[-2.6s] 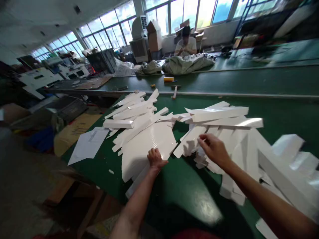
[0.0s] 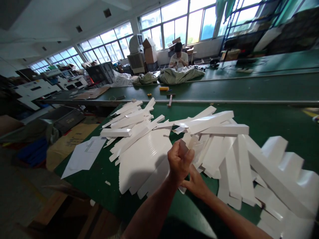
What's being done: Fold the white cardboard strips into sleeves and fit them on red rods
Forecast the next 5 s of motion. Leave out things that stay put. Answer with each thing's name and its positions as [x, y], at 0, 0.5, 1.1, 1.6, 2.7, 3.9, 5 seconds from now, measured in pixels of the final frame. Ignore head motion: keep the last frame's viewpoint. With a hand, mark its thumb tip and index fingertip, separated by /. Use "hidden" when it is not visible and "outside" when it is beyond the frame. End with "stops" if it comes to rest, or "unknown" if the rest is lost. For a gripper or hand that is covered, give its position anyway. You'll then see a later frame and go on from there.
white cardboard sleeve box: [185, 154] [183, 153] [181, 153] [175, 155] [179, 163] [222, 121] [222, 121]
white cardboard sleeve box: hidden hidden hidden hidden hidden [160, 152] [192, 151]
left hand: [193, 149]/[188, 145] [180, 153]/[180, 140] [175, 145]/[178, 135] [168, 145]/[173, 142] [190, 167]/[169, 145] [167, 161]/[155, 153] [201, 177]/[188, 160]
right hand: [180, 175]/[180, 162] [186, 147]/[189, 143] [189, 150]/[184, 150] [183, 153]/[174, 148] [178, 159]/[184, 158] [187, 148]/[187, 146] [212, 139]/[205, 126]

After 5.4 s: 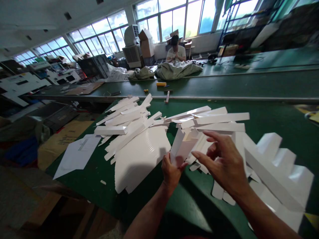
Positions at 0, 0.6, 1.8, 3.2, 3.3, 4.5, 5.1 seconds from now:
white cardboard sleeve box: [181, 149] [181, 151] [173, 156] [161, 162] [163, 162] [176, 162] [175, 161]
left hand: [186, 162]/[170, 153] [185, 167]/[172, 149] [168, 157]/[169, 145] [157, 149]/[163, 143] [159, 151]/[162, 141] [186, 164]/[165, 143] [184, 165]/[166, 143]
right hand: [195, 148]/[202, 132] [189, 145]/[191, 152] [175, 156]/[182, 143] [171, 156]/[165, 154] [173, 155]/[167, 154] [179, 159]/[175, 157] [181, 156]/[185, 160]

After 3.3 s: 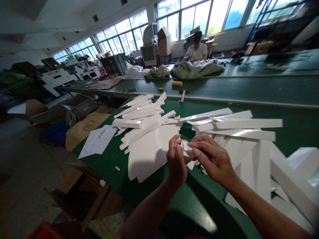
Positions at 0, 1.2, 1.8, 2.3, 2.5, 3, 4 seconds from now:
white cardboard sleeve box: [187, 153] [198, 155] [197, 154] [197, 149] [197, 151] [242, 130] [246, 135]
white cardboard sleeve box: hidden hidden hidden hidden hidden [162, 158] [186, 155]
left hand: [179, 144]/[180, 137] [204, 163]/[185, 138] [202, 163]/[186, 139] [201, 155]/[191, 139] [196, 127]/[183, 118] [170, 159]/[166, 149] [182, 143]/[182, 146]
right hand: [193, 150]/[188, 148] [198, 156]/[194, 152] [200, 153]/[204, 157] [204, 147]/[203, 146] [191, 158]/[193, 148] [214, 137]/[217, 130] [209, 150]/[189, 140]

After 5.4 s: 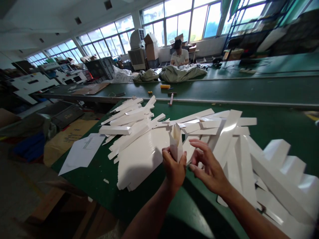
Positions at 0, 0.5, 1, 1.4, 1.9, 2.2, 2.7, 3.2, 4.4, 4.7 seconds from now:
white cardboard sleeve box: [176, 146] [189, 161] hidden hidden hidden hidden hidden hidden hidden hidden
left hand: [182, 152]/[172, 149] [192, 169]/[182, 147] [182, 153]/[177, 141] [179, 150]/[179, 139] [180, 153]/[181, 144] [188, 160]/[177, 143] [194, 167]/[176, 144] [198, 166]/[174, 145] [194, 165]/[172, 146] [194, 166]/[171, 148]
right hand: [192, 162]/[192, 145] [192, 161]/[196, 163] [190, 160]/[195, 148] [189, 163]/[183, 159] [187, 157]/[180, 153] [187, 158]/[182, 158] [187, 164]/[186, 160] [189, 156]/[193, 163] [188, 158]/[193, 163] [185, 158]/[190, 165]

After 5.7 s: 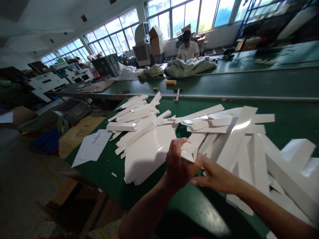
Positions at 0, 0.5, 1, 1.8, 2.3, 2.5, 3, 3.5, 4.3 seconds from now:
white cardboard sleeve box: [189, 154] [214, 121] [228, 125] stops
white cardboard sleeve box: hidden hidden [155, 155] [191, 148] [186, 141] [184, 141] [185, 147] [196, 159] [200, 157]
left hand: [195, 155]/[189, 141] [166, 145]/[157, 137] [163, 153]/[155, 144] [196, 154]/[187, 142] [190, 155]/[178, 149] [187, 153]/[176, 151] [191, 161]/[176, 143] [190, 160]/[193, 152] [190, 149]/[195, 137]
right hand: [191, 177]/[184, 157] [221, 111]/[220, 117] [189, 152]/[190, 150] [199, 155]/[187, 138] unknown

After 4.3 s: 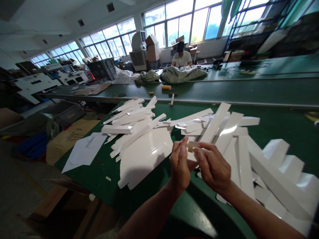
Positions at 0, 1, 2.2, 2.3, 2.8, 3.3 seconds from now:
white cardboard sleeve box: [192, 154] [197, 157] [198, 159] [197, 159] [189, 152] [193, 123]
left hand: [184, 147]/[188, 137] [211, 162]/[185, 140] [208, 167]/[183, 144] [207, 166]/[182, 144] [198, 155]/[184, 140] [163, 151]/[153, 144]
right hand: [199, 156]/[194, 153] [199, 155]/[192, 151] [197, 156]/[201, 160] [198, 157]/[203, 159] [201, 158]/[194, 146] [198, 115]/[202, 121]

